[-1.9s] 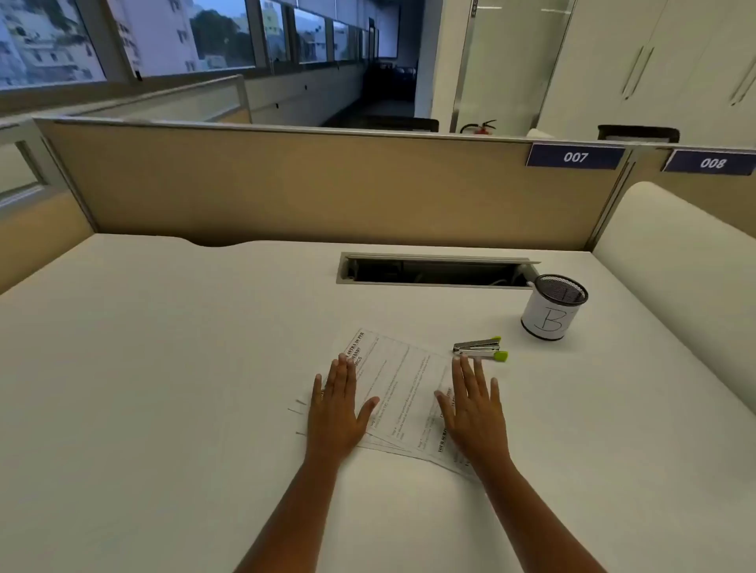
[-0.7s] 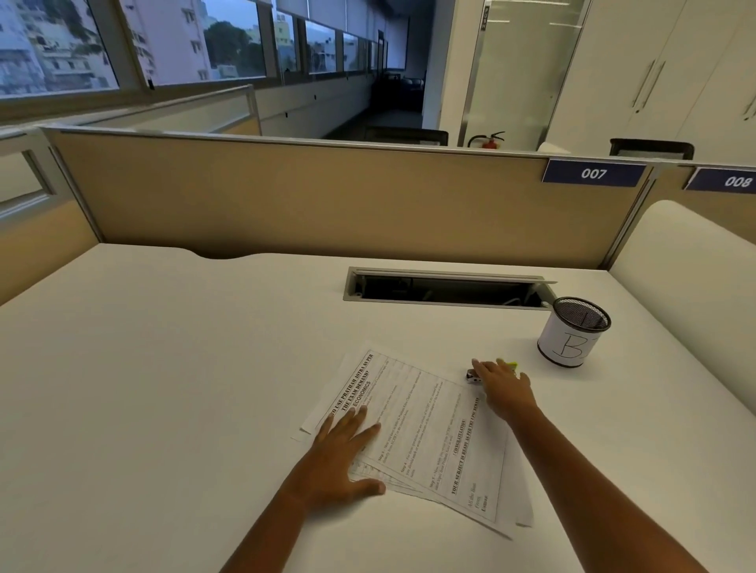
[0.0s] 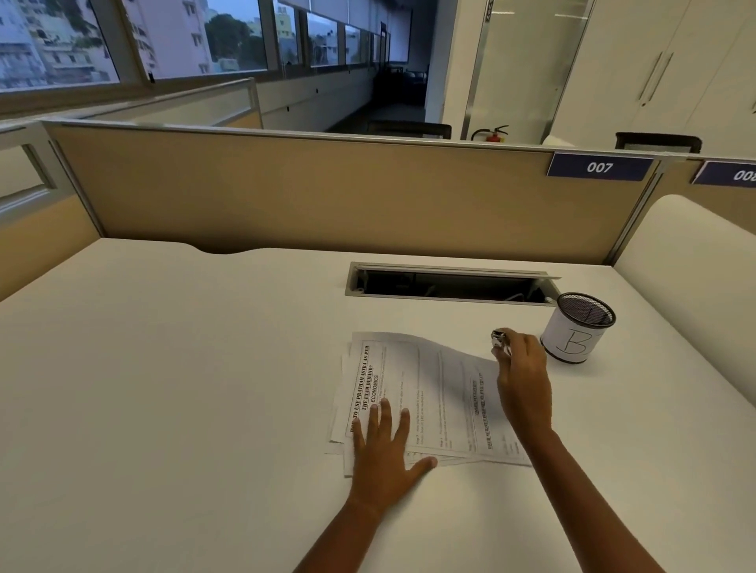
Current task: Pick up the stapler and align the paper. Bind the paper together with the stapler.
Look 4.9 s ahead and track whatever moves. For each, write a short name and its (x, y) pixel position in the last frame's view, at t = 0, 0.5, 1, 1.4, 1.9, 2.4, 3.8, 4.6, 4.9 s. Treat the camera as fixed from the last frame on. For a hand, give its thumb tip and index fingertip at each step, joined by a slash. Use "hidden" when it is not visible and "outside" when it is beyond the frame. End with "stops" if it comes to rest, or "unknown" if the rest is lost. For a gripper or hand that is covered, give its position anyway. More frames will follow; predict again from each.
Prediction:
silver and green stapler: (502, 343) (549, 335) (477, 385) (471, 391) (520, 395) (540, 396) (437, 351) (445, 387) (459, 368)
stack of printed paper sheets: (431, 402) (440, 404) (442, 407) (445, 416) (423, 381) (395, 341) (417, 407) (405, 407) (410, 410)
left hand: (434, 440)/(405, 414) (398, 444)/(377, 397) (340, 418)/(336, 399) (366, 425)/(349, 395) (340, 344)/(360, 323) (385, 299)/(368, 291) (401, 297)/(406, 293) (388, 297)/(395, 301) (391, 300)/(404, 305)
right hand: (500, 349)/(503, 332) (559, 325)/(566, 310) (475, 388)/(476, 374) (470, 392)/(471, 381) (520, 401)/(522, 392) (537, 400)/(534, 392) (414, 317)/(426, 296) (445, 352)/(425, 355) (464, 325)/(429, 329)

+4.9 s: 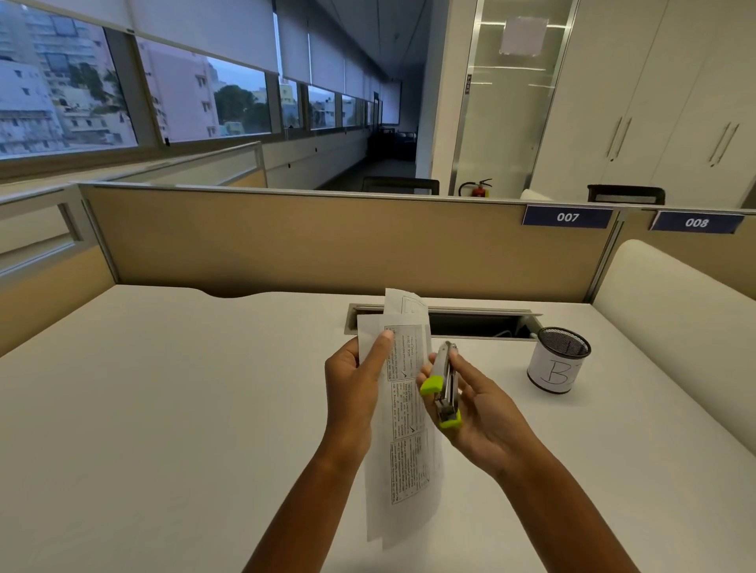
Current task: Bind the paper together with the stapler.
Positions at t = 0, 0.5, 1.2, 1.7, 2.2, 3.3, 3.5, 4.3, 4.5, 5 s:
silver and green stapler: (444, 385) (437, 383) (434, 376) (440, 387) (450, 385) (445, 396) (447, 406) (450, 397) stops
stack of printed paper sheets: (403, 419) (403, 424) (407, 402) (417, 426) (411, 360) (413, 387) (428, 344) (433, 411) (426, 407) (430, 423)
left hand: (386, 327)/(396, 332) (401, 332)/(410, 346) (410, 333)/(409, 332) (408, 334)/(415, 340) (408, 340)/(403, 324) (410, 353)/(400, 340) (436, 335)/(421, 331) (410, 340)/(425, 347) (416, 345)/(423, 351) (420, 346)/(420, 350)
right hand: (446, 348)/(417, 353) (412, 363)/(430, 354) (418, 351)/(429, 352) (433, 351)/(410, 367) (430, 347)/(407, 366) (425, 362)/(410, 381) (434, 369)/(416, 391) (432, 360)/(403, 375) (430, 356)/(406, 374) (423, 367)/(432, 379)

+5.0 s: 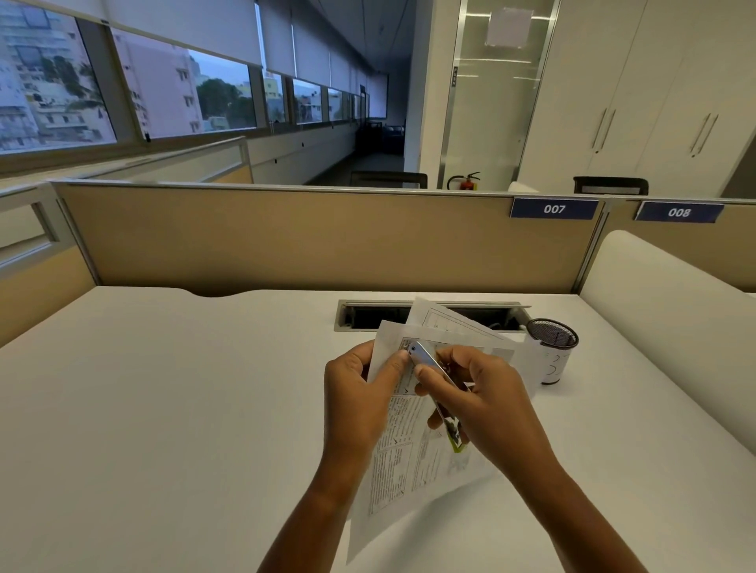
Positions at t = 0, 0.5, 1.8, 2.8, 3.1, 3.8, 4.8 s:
silver and green stapler: (438, 390) (436, 383) (428, 365) (439, 369) (436, 378) (417, 388) (464, 364)
stack of printed paper sheets: (419, 419) (414, 425) (411, 433) (427, 440) (428, 439) (402, 370) (366, 342)
left hand: (408, 342)/(408, 346) (404, 336)/(405, 347) (400, 337)/(404, 333) (405, 347)/(418, 350) (399, 328)/(409, 353) (392, 313)/(394, 332) (398, 340)/(381, 328)
right hand: (411, 363)/(420, 375) (408, 358)/(411, 362) (400, 379)/(415, 345) (412, 385)/(422, 348) (413, 395)/(420, 354) (401, 408)/(402, 369) (437, 369)/(443, 339)

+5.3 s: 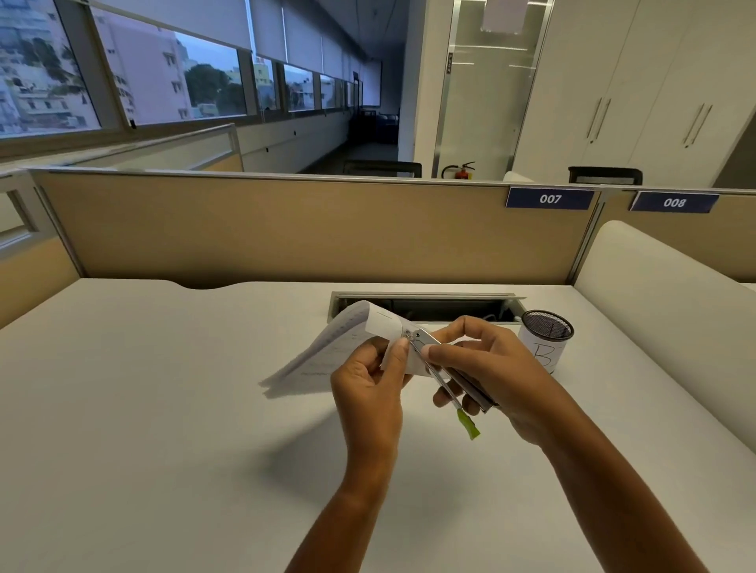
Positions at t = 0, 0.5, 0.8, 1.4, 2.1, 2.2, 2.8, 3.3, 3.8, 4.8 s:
silver and green stapler: (451, 377) (443, 380) (434, 372) (427, 374) (426, 381) (426, 382) (429, 382) (431, 377) (448, 366) (470, 365)
stack of printed paper sheets: (343, 348) (311, 394) (309, 391) (293, 399) (293, 401) (291, 403) (295, 403) (304, 402) (327, 371) (416, 418)
left hand: (406, 339)/(402, 326) (403, 347)/(396, 335) (401, 339)/(390, 330) (389, 330)/(383, 316) (394, 344)/(383, 331) (393, 344)/(380, 329) (401, 344)/(384, 330) (399, 340)/(398, 332) (399, 317)/(401, 307) (420, 326)/(423, 325)
right hand: (418, 344)/(426, 346) (415, 341)/(418, 345) (413, 334)/(408, 334) (404, 334)/(402, 335) (406, 342)/(396, 345) (406, 343)/(396, 347) (413, 339)/(400, 348) (423, 338)/(410, 342) (433, 324)/(414, 326) (429, 346)/(440, 323)

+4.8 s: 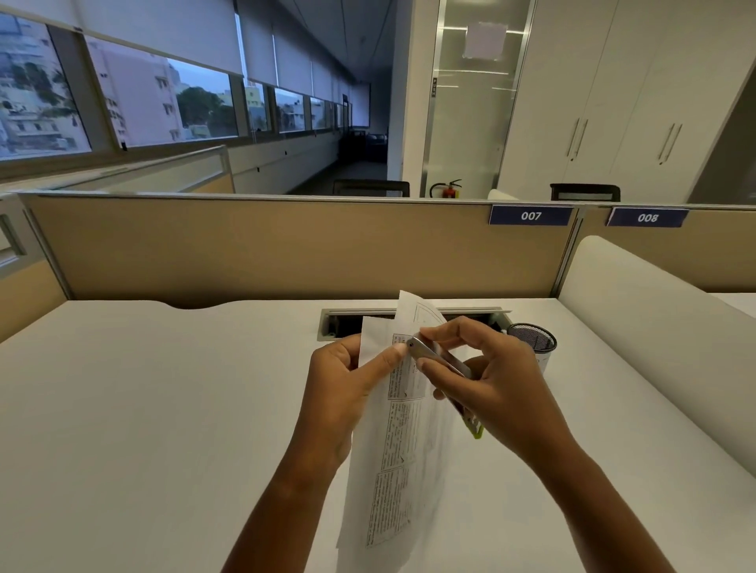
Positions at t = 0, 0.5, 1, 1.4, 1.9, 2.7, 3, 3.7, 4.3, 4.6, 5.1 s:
silver and green stapler: (448, 378) (461, 380) (438, 375) (447, 382) (450, 387) (450, 386) (442, 385) (426, 397) (427, 394) (421, 392) (430, 401)
stack of printed paper sheets: (399, 431) (408, 442) (407, 436) (397, 430) (400, 420) (402, 394) (397, 393) (387, 430) (385, 437) (389, 443) (395, 435)
left hand: (402, 341)/(405, 341) (418, 353)/(418, 351) (414, 336)/(412, 335) (413, 338)/(411, 329) (412, 339)/(413, 334) (409, 346)/(398, 335) (401, 347)/(390, 336) (382, 347)/(384, 347) (390, 348)/(389, 345) (391, 349)/(386, 342) (391, 353)/(395, 350)
right hand: (410, 360)/(419, 339) (422, 369)/(421, 344) (410, 351)/(417, 335) (423, 348)/(422, 338) (426, 345)/(411, 348) (426, 346)/(415, 346) (420, 344)/(413, 344) (404, 357)/(397, 362) (407, 351)/(401, 356) (401, 351)/(400, 353) (407, 361)/(404, 364)

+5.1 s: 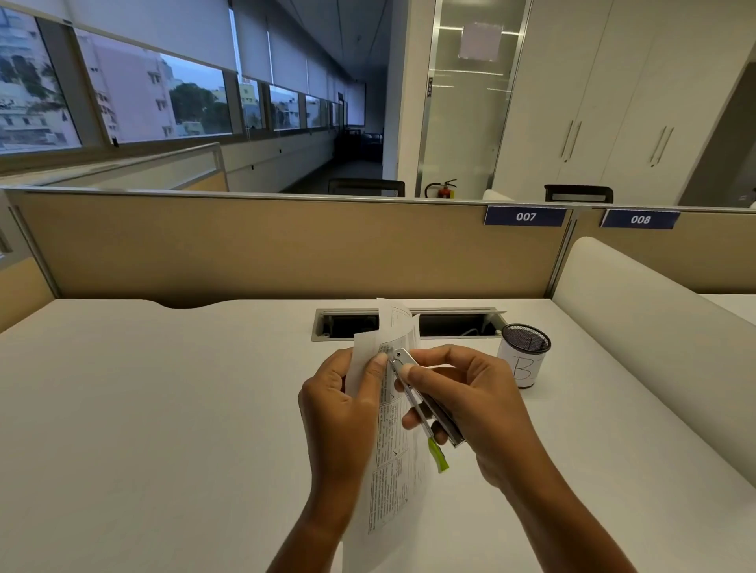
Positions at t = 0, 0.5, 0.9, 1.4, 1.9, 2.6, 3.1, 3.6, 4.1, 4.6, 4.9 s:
stack of printed paper sheets: (390, 439) (386, 446) (393, 447) (393, 441) (380, 342) (398, 374) (403, 386) (406, 400) (402, 400) (398, 429) (400, 444)
left hand: (387, 356)/(391, 353) (388, 358)/(389, 356) (394, 356)/(388, 349) (390, 353)/(381, 341) (387, 351)/(376, 343) (380, 357)/(375, 341) (393, 351)/(393, 352) (392, 354)/(382, 350) (394, 348)/(385, 343) (360, 338)/(374, 356) (373, 341)/(387, 364)
right hand: (403, 364)/(399, 367) (404, 363)/(402, 364) (404, 362)/(405, 362) (393, 359)/(397, 356) (402, 357)/(386, 357) (407, 366)/(389, 354) (404, 370)/(385, 368) (400, 363)/(394, 375) (401, 356)/(402, 355) (407, 358)/(403, 359) (391, 364)/(390, 369)

